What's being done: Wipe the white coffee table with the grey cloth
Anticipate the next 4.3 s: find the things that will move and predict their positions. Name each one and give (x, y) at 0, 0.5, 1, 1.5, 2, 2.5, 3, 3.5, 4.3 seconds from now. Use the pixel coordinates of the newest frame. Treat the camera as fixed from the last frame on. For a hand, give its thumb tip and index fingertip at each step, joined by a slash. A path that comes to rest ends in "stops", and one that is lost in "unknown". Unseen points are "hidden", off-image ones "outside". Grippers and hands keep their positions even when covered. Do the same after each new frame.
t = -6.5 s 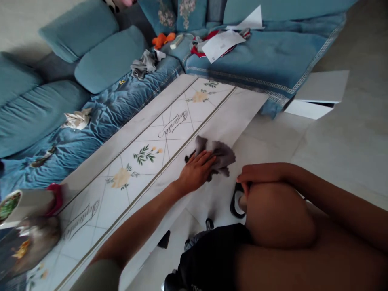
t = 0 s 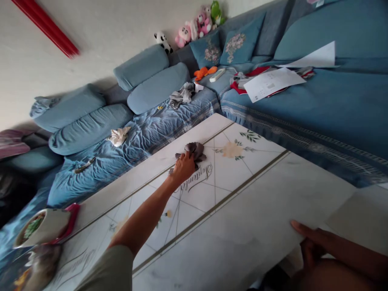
grey cloth: (192, 153) (192, 142) (191, 138) (231, 236) (242, 186) (243, 241) (230, 241) (267, 223) (287, 219)
left hand: (191, 161)/(193, 156) (195, 151)/(194, 148) (195, 144)/(195, 140) (220, 249)/(236, 233) (238, 200)/(246, 188) (238, 255)/(256, 245) (228, 256)/(242, 245) (269, 241)/(279, 223) (283, 235)/(304, 226)

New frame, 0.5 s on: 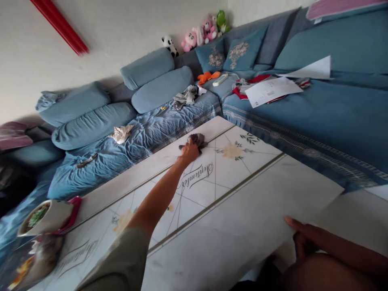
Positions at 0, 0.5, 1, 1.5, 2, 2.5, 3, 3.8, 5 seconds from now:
grey cloth: (195, 142) (193, 138) (229, 230) (241, 185) (240, 235) (228, 234) (263, 218) (281, 216) (330, 186)
left hand: (197, 151)/(196, 148) (197, 144)/(198, 140) (219, 242)/(235, 228) (237, 197)/(245, 186) (236, 248)/(252, 238) (226, 248)/(240, 238) (265, 235)/(274, 219) (278, 230)/(296, 222) (334, 200)/(345, 196)

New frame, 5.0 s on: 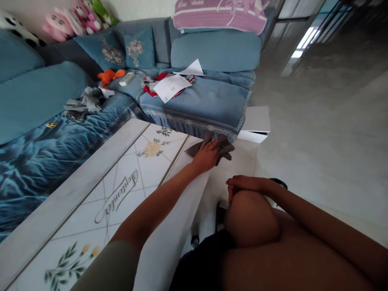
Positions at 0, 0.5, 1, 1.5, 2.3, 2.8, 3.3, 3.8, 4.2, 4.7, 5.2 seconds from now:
grey cloth: (213, 148) (211, 153) (193, 183) (201, 147) (195, 146) (191, 153) (164, 146) (140, 140) (180, 151) (162, 138) (146, 133)
left hand: (216, 156)/(221, 150) (215, 161)/(220, 155) (194, 192)/(200, 180) (204, 155)/(207, 147) (194, 152)/(198, 144) (193, 159)/(196, 150) unknown
right hand: (224, 183)/(232, 201) (222, 184)/(231, 203) (223, 182)/(231, 201) (214, 179)/(224, 198) (199, 172)/(213, 195) (194, 172)/(199, 188) (194, 172)/(196, 182) stops

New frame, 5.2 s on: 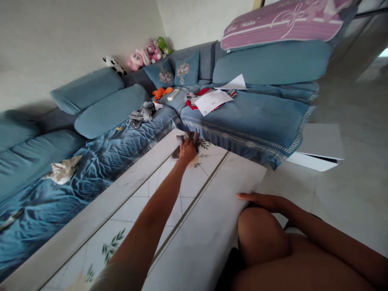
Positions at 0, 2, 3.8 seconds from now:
grey cloth: (188, 143) (192, 136) (109, 247)
left hand: (196, 148)/(197, 142) (198, 138)/(201, 134) (116, 253)/(121, 234)
right hand: (237, 196)/(234, 204) (240, 193)/(235, 209) (261, 203)/(270, 233)

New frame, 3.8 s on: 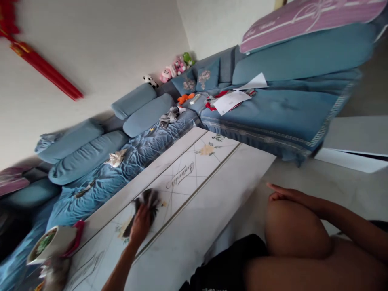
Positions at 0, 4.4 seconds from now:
grey cloth: (145, 207) (185, 244)
left hand: (150, 211)/(153, 201) (197, 254)/(194, 235)
right hand: (266, 182)/(274, 208) (246, 260)/(245, 244)

